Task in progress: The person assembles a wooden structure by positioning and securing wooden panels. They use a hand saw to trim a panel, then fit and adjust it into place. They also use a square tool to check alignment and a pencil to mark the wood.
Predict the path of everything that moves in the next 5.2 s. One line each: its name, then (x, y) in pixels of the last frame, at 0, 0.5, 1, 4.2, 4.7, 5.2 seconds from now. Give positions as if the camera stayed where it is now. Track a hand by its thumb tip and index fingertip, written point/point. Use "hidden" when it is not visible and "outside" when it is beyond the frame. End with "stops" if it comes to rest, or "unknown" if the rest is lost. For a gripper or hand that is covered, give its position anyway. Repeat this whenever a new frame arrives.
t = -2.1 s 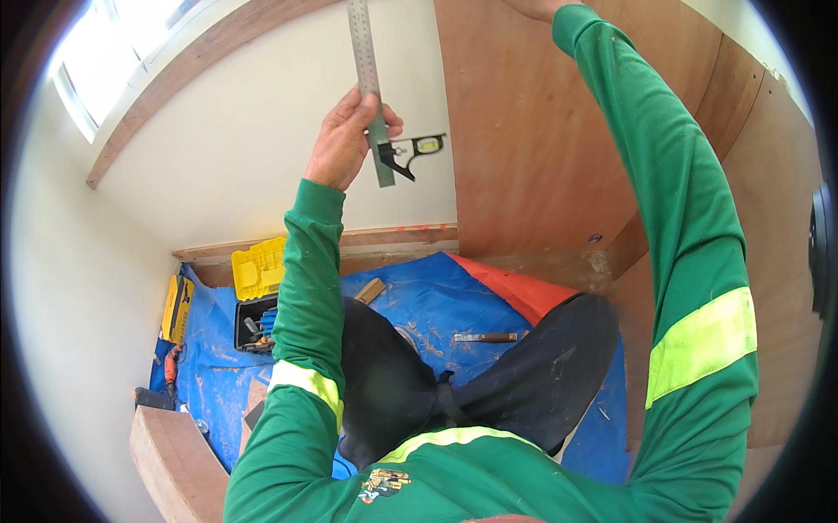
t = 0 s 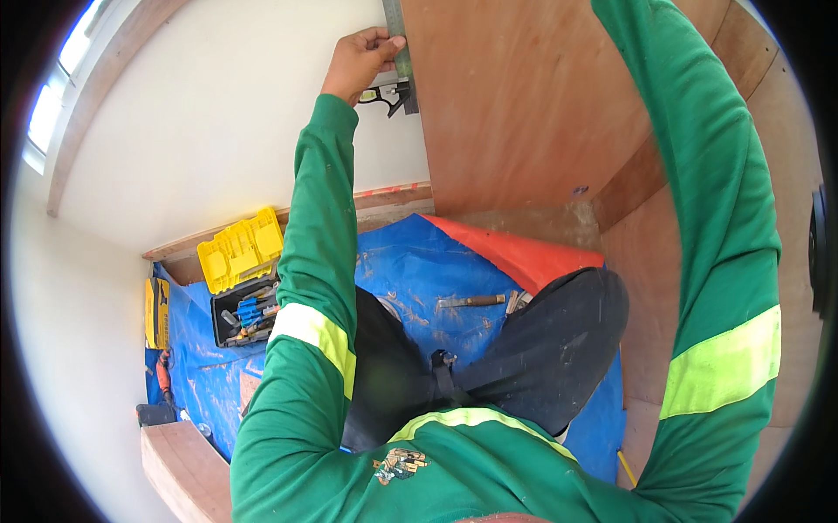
left hand: (403, 39)/(401, 40) (401, 44)/(400, 36) (407, 43)/(405, 43) (405, 55)/(402, 44) stops

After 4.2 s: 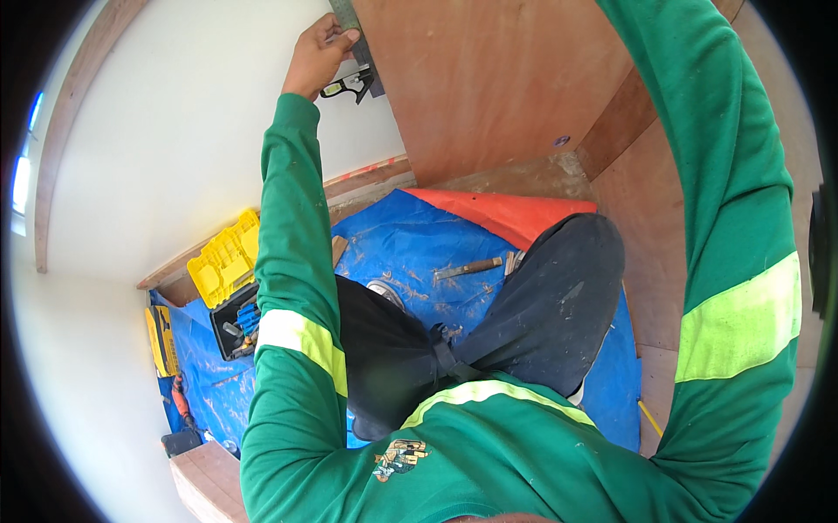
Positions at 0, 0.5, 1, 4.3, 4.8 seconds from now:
combination square: (356, 42) (356, 40) (355, 33) (356, 28) (305, 130)
left hand: (358, 30)/(354, 20) (356, 31)/(356, 20) (357, 32)/(360, 26) (360, 34)/(360, 32) (303, 126)/(306, 118)

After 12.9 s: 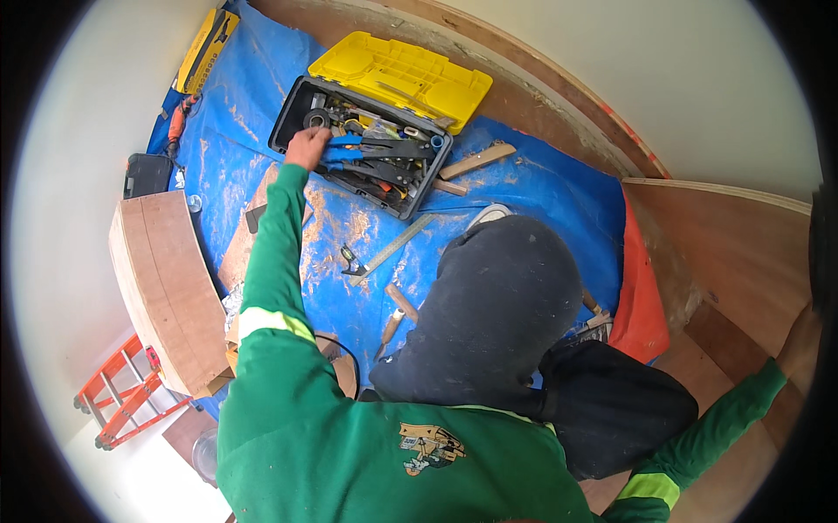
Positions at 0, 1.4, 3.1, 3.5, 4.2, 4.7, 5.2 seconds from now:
blue-handled hand riveter: (367, 149) (379, 186) (370, 133) (370, 133) (372, 132) (317, 123) (330, 129)
left hand: (327, 132)/(326, 137) (371, 193)/(354, 189) (410, 181)/(406, 177) (405, 177)/(402, 173) (369, 150)/(400, 125) (370, 132)/(379, 119) (412, 175)/(416, 162)

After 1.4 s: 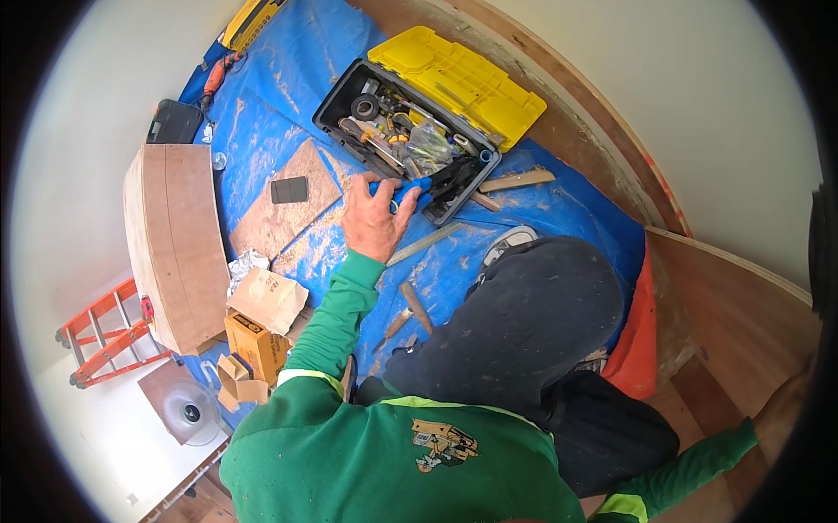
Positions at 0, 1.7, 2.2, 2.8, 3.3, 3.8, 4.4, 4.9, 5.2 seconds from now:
blue-handled hand riveter: (422, 187) (416, 130) (416, 130) (420, 131) (371, 110) (387, 121) stops
left hand: (414, 192)/(398, 185) (446, 185)/(442, 180) (442, 181)/(439, 176) (412, 146)/(446, 128) (417, 129)/(429, 119) (448, 180)/(455, 168) (444, 170)/(444, 162) (435, 169)/(442, 158) (439, 168)/(450, 148)

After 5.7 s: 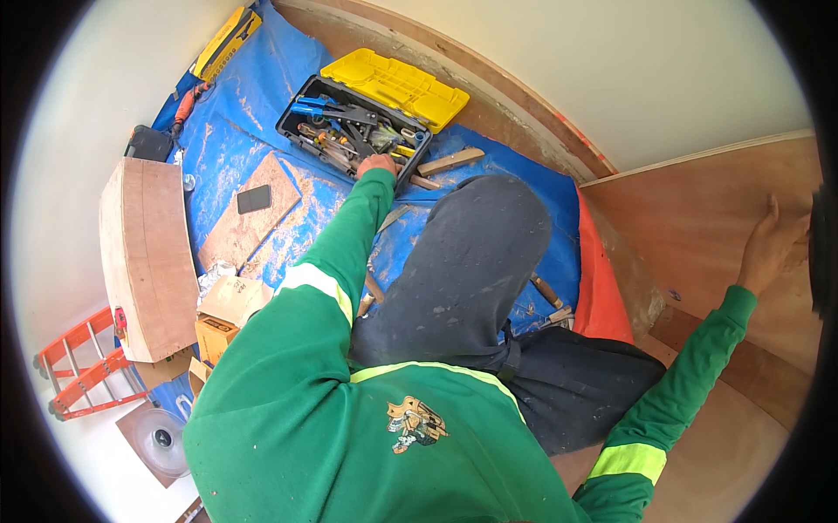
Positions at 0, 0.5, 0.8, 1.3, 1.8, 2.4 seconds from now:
metal plumb bob with string: hidden hidden (377, 172) (349, 152) (290, 150) (368, 253)
left hand: (402, 168)/(383, 166) (401, 175)/(388, 180) (391, 167)/(379, 176) (345, 136)/(357, 147) (252, 122)/(297, 142) (385, 234)/(384, 246)

